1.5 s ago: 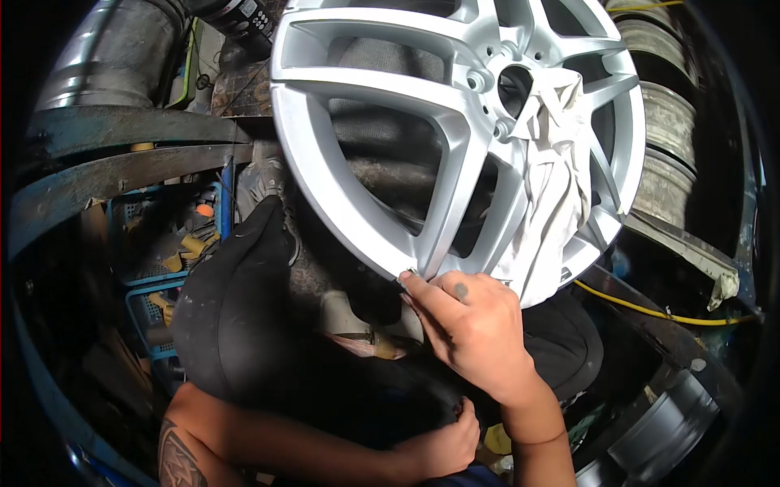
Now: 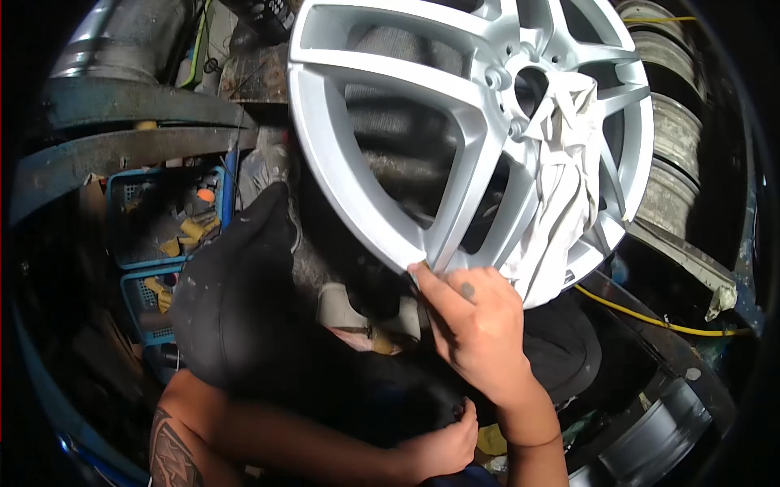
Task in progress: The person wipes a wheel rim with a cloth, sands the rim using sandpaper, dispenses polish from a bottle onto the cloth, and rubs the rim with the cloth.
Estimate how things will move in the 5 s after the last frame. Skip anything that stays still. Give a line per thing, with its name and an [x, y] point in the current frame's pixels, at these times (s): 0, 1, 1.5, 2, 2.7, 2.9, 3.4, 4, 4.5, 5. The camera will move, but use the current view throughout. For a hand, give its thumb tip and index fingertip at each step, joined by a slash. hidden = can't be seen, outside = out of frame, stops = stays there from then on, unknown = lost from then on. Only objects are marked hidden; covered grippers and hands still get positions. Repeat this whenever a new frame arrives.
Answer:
gray sandpaper piece: hidden hidden hidden hidden hidden hidden [157, 292] [394, 442] [461, 289] [416, 278]
folded yellow-backed sandpaper: [413, 278] [507, 279] [534, 304] [295, 286] [162, 261] [184, 237] [184, 237] hidden hidden hidden
left hand: [454, 446]/[455, 422] [445, 391]/[429, 378] [414, 349]/[409, 323] [434, 441]/[382, 418] [173, 265]/[158, 257] [161, 218]/[166, 215] [110, 296]/[139, 298] [367, 456]/[360, 463] [379, 312]/[387, 251] [404, 353]/[388, 344]
right hand: [432, 305]/[419, 276] [497, 299]/[506, 275] [499, 318]/[523, 336] [477, 343]/[495, 286] [321, 401]/[290, 384] [316, 405]/[280, 390] [322, 404]/[281, 398] [384, 449]/[379, 425] [461, 317]/[482, 306] [433, 309]/[420, 275]

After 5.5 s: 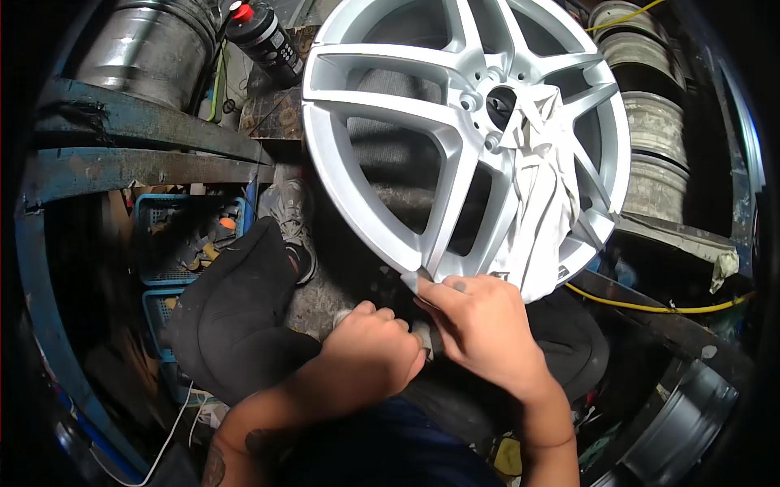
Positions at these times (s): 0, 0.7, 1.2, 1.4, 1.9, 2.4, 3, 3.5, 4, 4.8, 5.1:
white cloth: [539, 189] [539, 189] [539, 189] [531, 206] [559, 240] [546, 247] [489, 216] [458, 250] [543, 263] [474, 286] [483, 272]
gray sandpaper piece: [414, 281] [418, 296] [171, 235] hidden hidden hidden hidden hidden hidden hidden hidden
left hand: [417, 358]/[396, 354] [415, 354]/[386, 307] [175, 245]/[173, 250] [180, 262]/[168, 250] [553, 181]/[549, 189] [536, 215]/[526, 184] [442, 196]/[452, 202] [449, 200]/[462, 168] [524, 223]/[512, 246] [492, 184]/[463, 179] [499, 268]/[505, 239]
right hand: [438, 311]/[420, 284] [441, 327]/[430, 306] [573, 178]/[584, 159] [554, 174]/[568, 159] [586, 171]/[583, 147] [586, 153]/[586, 120] [491, 273]/[495, 229] [540, 250]/[547, 226] [592, 204]/[574, 189] [535, 232]/[474, 265] [575, 207]/[497, 205]

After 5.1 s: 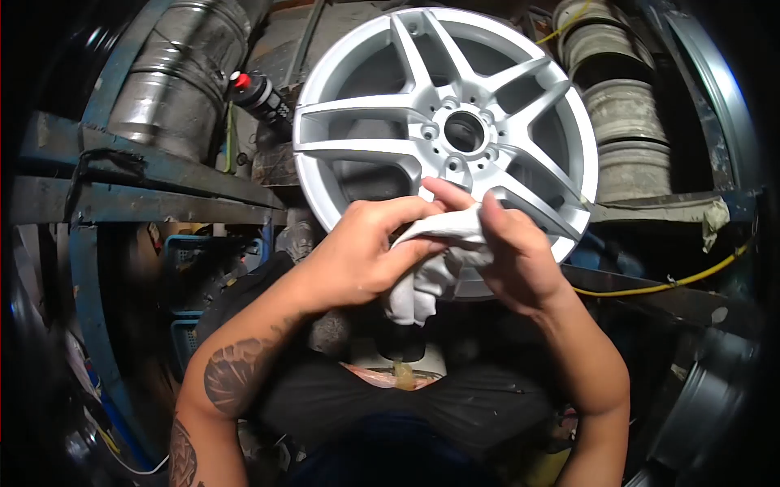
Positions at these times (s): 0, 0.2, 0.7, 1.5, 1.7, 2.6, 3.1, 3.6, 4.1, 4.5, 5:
white cloth: [433, 262] [432, 288] [473, 242] [472, 272] [447, 256] [396, 276] [385, 292] [394, 282] [385, 285] [404, 285] [408, 289]
black polish bottle with red cap: [262, 100] [262, 100] [266, 96] [272, 135] [270, 132] [218, 60] [259, 68] [265, 58] [252, 68] [229, 103] [263, 167]
left hand: [436, 252]/[443, 231] [440, 260]/[459, 250] [254, 94]/[231, 62] [277, 146]/[259, 152] [263, 116]/[279, 128] [161, 109]/[292, 48] [160, 71]/[293, 26] [178, 68]/[305, 29] [158, 76]/[295, 24] [187, 77]/[245, 71] [254, 140]/[256, 154]
right hand: [488, 191]/[430, 206] [501, 289]/[437, 272] [470, 230]/[473, 207] [450, 238]/[451, 216] [405, 229]/[401, 201] [344, 237]/[344, 226] [359, 242]/[354, 267] [450, 220]/[393, 235] [451, 220]/[382, 228] [478, 206]/[394, 210] [450, 211]/[382, 234]

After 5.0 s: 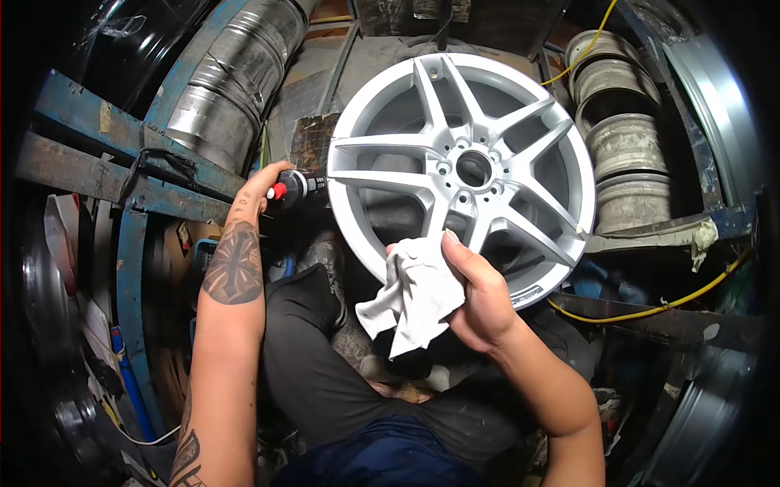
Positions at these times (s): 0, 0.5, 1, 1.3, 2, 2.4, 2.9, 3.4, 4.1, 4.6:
white cloth: [414, 292] [420, 287] [433, 247] [452, 237] [451, 232] [445, 235] [444, 241] [435, 242] [443, 239] [443, 240]
black polish bottle with red cap: [296, 187] [303, 165] stops
left hand: [290, 162]/[291, 175] [289, 113]/[283, 126] [344, 110]/[351, 104] [461, 254]/[451, 187] [457, 254]/[452, 199] [460, 280]/[465, 232] [464, 286]/[472, 241] [455, 276]/[454, 231] [463, 292]/[466, 244] [454, 265]/[438, 211]
right hand: [449, 232]/[396, 248] [459, 228]/[406, 243] [480, 195]/[438, 202] [498, 198]/[450, 193] [495, 214]/[447, 201] [485, 230]/[448, 213] [477, 239]/[437, 245] [443, 274]/[427, 242] [470, 277]/[446, 230] [499, 270]/[443, 228]

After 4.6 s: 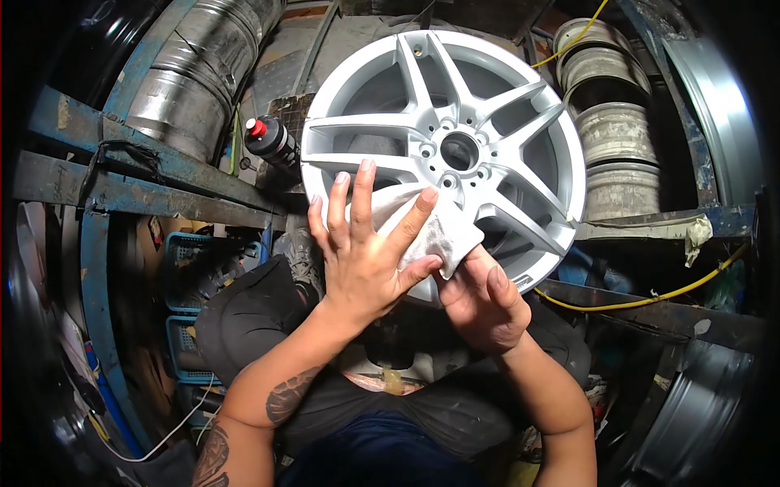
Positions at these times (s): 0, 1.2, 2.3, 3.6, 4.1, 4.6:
white cloth: [433, 231] [433, 241] [484, 222] [378, 255] [377, 264] [376, 255]
left hand: [444, 259]/[426, 198] [419, 233]/[419, 179] [465, 396]/[440, 386] [434, 362]/[435, 335] [450, 336]/[461, 298] [433, 352]/[447, 320]
right hand: [501, 270]/[432, 218] [436, 305]/[423, 226] [475, 243]/[478, 229] [374, 275]/[391, 273] [380, 286]/[397, 277] [376, 280]/[395, 269]

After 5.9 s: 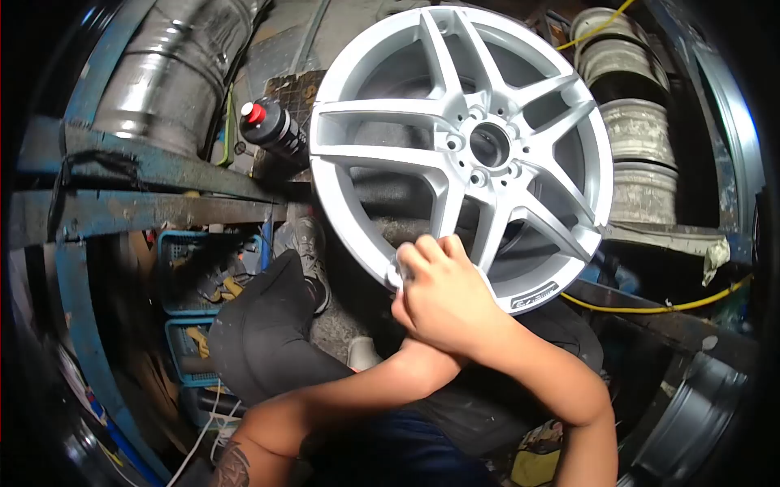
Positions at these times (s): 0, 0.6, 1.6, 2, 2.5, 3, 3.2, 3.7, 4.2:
white cloth: [397, 276] [400, 273] [402, 264] [403, 259] [400, 273] [407, 256] [402, 255] [452, 267] [399, 258]
left hand: [458, 345]/[471, 317] [456, 346]/[472, 316] [460, 349]/[475, 320] [461, 347]/[476, 317] [465, 342]/[479, 307] [457, 346]/[468, 323] [464, 346]/[476, 317] [451, 357]/[458, 343] [460, 339]/[475, 313]
right hand: [401, 296]/[419, 293] [405, 297]/[422, 285] [405, 288]/[425, 283] [405, 279]/[423, 278] [401, 296]/[421, 292] [405, 275]/[421, 274] [402, 281]/[420, 281] [447, 250]/[463, 259] [397, 276]/[418, 275]

